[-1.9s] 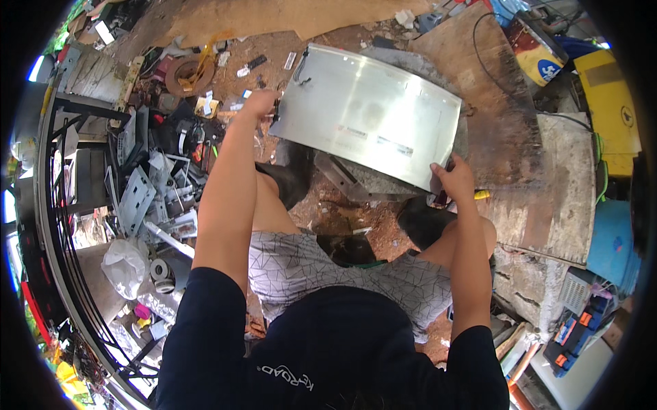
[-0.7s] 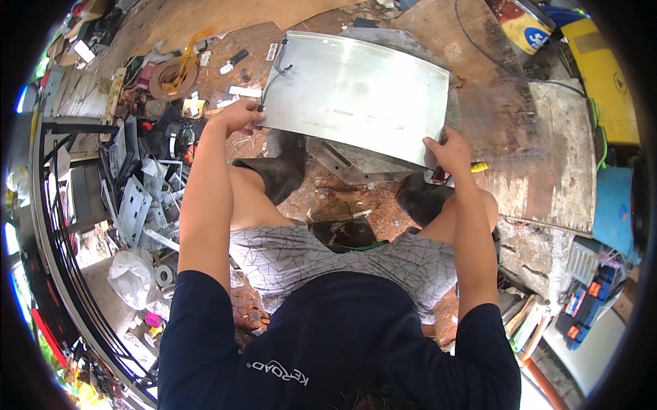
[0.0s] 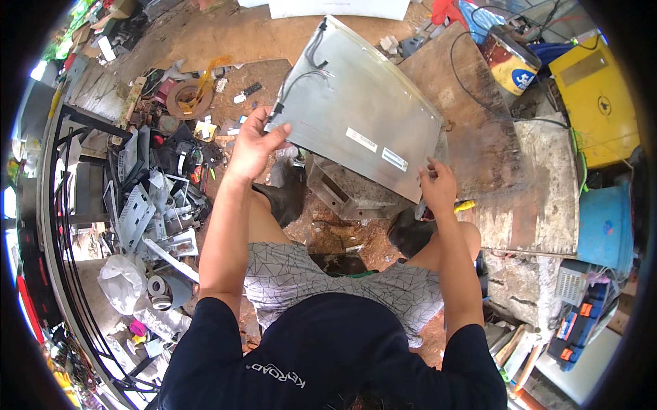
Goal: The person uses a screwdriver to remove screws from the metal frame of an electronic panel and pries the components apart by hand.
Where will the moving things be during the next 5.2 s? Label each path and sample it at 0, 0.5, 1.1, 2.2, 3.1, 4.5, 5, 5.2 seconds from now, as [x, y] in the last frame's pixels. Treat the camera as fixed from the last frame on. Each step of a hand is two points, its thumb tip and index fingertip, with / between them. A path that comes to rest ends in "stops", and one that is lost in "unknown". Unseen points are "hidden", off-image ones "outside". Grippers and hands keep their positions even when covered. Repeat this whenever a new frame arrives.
metal-backed LCD panel: [357, 108] [402, 79] [416, 105] [451, 133] [415, 161] [413, 177] stops
left hand: [289, 125]/[284, 115] [346, 143]/[331, 120] [379, 140]/[362, 115] [499, 1]/outside [457, 60]/[433, 56] [425, 134]/[405, 110] [421, 133]/[405, 111] [417, 230]/[437, 201]
right hand: [417, 168]/[428, 158] [341, 119]/[343, 103] [402, 180]/[430, 141] [432, 193]/[450, 160] [423, 175]/[426, 151] [400, 256]/[422, 227] [391, 263]/[420, 226] [384, 257]/[415, 226]

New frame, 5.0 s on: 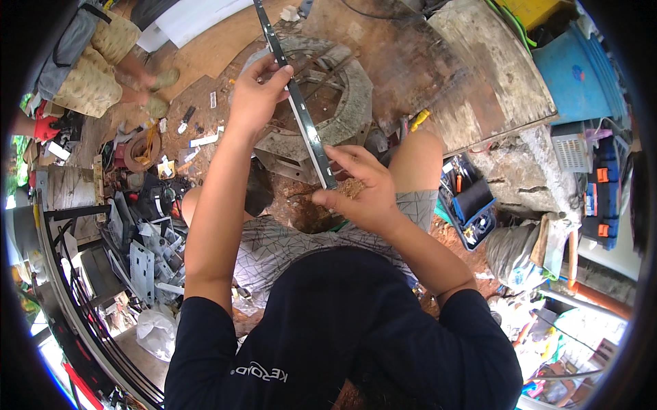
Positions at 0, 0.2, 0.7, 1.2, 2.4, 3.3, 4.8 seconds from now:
metal-backed LCD panel: [299, 106] [303, 104] [305, 87] [300, 81] [323, 98] [321, 118] [330, 108]
left hand: [291, 67]/[278, 59] [316, 148]/[317, 111] [318, 171]/[338, 156] [312, 171]/[330, 159] [316, 160]/[339, 151] [273, 156]/[296, 148] [305, 173]/[328, 161]
right hand: [319, 193]/[326, 145] [316, 192]/[327, 147] [317, 190]/[325, 152] [315, 191]/[322, 158] [335, 188]/[344, 154] [411, 226]/[414, 227] [406, 135]/[409, 141]

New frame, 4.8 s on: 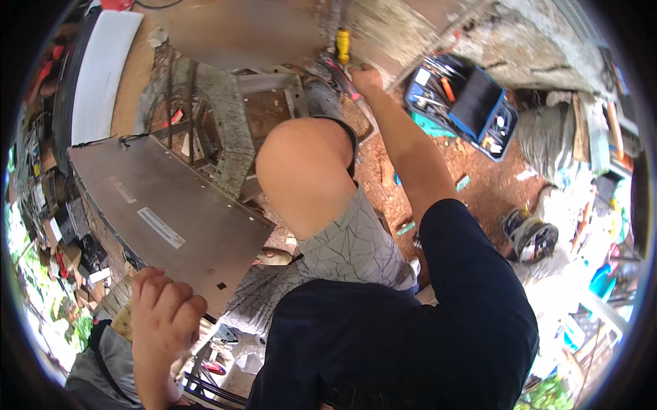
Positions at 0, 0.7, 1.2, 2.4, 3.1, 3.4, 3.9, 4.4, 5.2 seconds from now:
metal-backed LCD panel: [169, 220] [142, 233] [139, 249] [128, 260] [136, 251] [135, 249] [136, 246] [138, 244] [132, 247]
long yellow-handled screwdriver: [344, 55] [483, 40] [349, 225] [274, 180] outside [168, 401] [207, 240] [197, 217] [128, 366]
left hand: [194, 312]/[192, 307] [205, 304]/[202, 296] [206, 275]/[204, 277] [200, 281]/[194, 289] [205, 276]/[187, 283] [208, 280]/[190, 286] [200, 283]/[197, 287] [199, 283]/[199, 285] [196, 289]/[195, 289]
right hand: [347, 67]/[359, 67] [496, 32]/[490, 31] [413, 152]/[427, 77] [298, 130]/[299, 113] [146, 337]/[38, 235] [187, 319]/[135, 185] [260, 151]/[301, 65] [225, 148]/[255, 75] [153, 286]/[120, 185]

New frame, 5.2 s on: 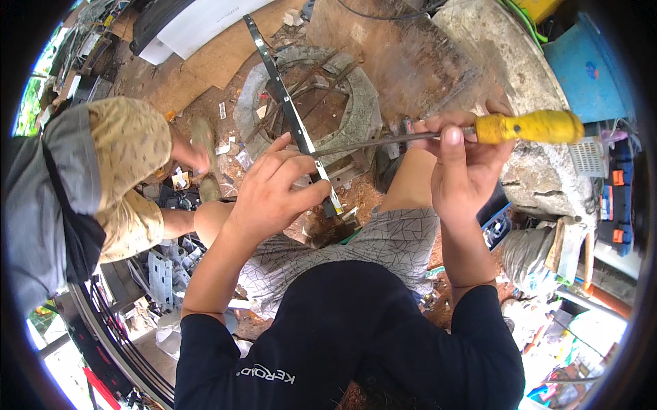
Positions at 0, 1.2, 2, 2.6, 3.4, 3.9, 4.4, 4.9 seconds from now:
metal-backed LCD panel: [292, 116] [284, 113] [280, 114] [272, 111] stops
long yellow-handled screwdriver: [462, 131] [427, 96] [406, 95] [415, 75] [383, 38] [364, 43] [357, 4] [359, 23]
left hand: [308, 190]/[321, 186] [313, 198]/[323, 189] [313, 200]/[320, 191] [289, 171]/[300, 159] [298, 167]/[306, 157] [299, 169]/[308, 160] stops
right hand: [447, 130]/[482, 104] [436, 91]/[455, 77] [414, 87]/[429, 78] [407, 66]/[438, 45] [382, 30]/[407, 24] [364, 34]/[383, 31] [341, 1]/outside [361, 14]/[383, 9]

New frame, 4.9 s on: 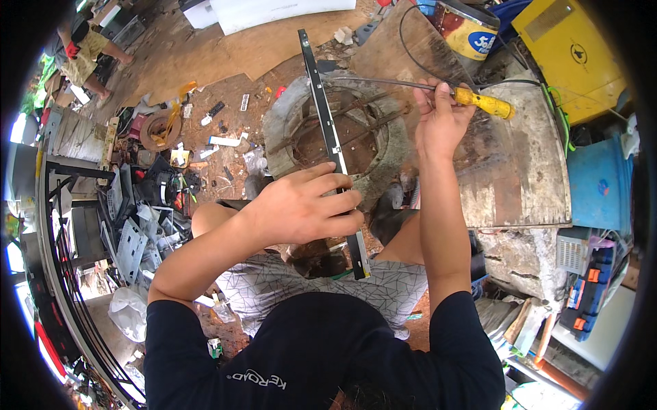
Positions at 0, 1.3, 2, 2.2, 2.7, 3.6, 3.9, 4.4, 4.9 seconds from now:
metal-backed LCD panel: [334, 147] [333, 145] [332, 143] [340, 145] [334, 149] [330, 169] [335, 180] [347, 190] [344, 183]
long yellow-handled screwdriver: [433, 88] [410, 82] [445, 72] [459, 91] [492, 170] [506, 207] [514, 217] [459, 215] [462, 214]
left hand: [338, 221]/[352, 215] [348, 128]/[305, 88] [340, 105]/[316, 82] [345, 109]/[323, 81] [338, 119]/[314, 99] [344, 151]/[354, 116] [351, 173]/[366, 140] [382, 160]/[382, 134] [395, 133]/[381, 123]
right hand: [441, 82]/[459, 83] [418, 76]/[424, 75] [443, 66]/[463, 61] [458, 86]/[478, 83] [492, 168]/[507, 162] [500, 200]/[509, 188] [505, 208]/[510, 195] [458, 244]/[464, 231] [461, 252]/[471, 225]

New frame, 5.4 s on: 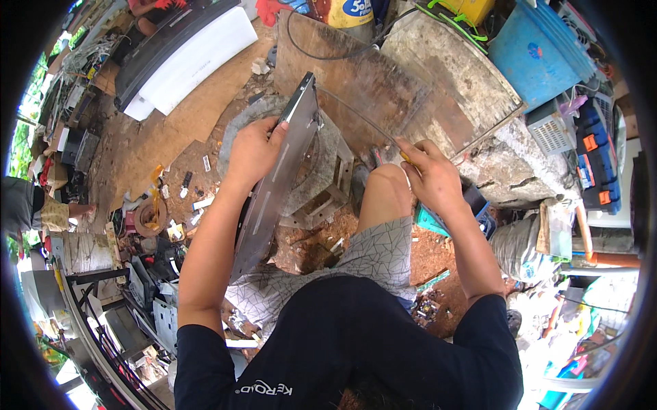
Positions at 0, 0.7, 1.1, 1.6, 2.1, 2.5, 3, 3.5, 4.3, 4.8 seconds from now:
metal-backed LCD panel: [275, 179] [277, 179] [275, 179] [275, 178] [272, 167] [266, 137] [258, 138] [248, 140] [240, 160] [285, 176]
long yellow-handled screwdriver: [382, 133] [374, 122] [364, 77] [393, 88] [462, 110] [373, 112] [404, 68] [359, 91] [156, 115] [199, 188]
left hand: [284, 124]/[279, 122] [288, 125]/[279, 125] [280, 121]/[273, 122] [284, 123]/[273, 126] [262, 140]/[247, 139] [195, 160]/[189, 153] [184, 181]/[188, 158] [182, 177]/[183, 154] [191, 201]/[215, 160] [260, 199]/[285, 174]
right hand: [407, 165]/[399, 141] [410, 153]/[393, 130] [403, 85]/[402, 80] [429, 98]/[409, 79] [464, 119]/[454, 97] [367, 98]/[363, 96] [374, 83]/[372, 78] [330, 102]/[335, 94] [204, 145]/[207, 122] [230, 188]/[226, 173]

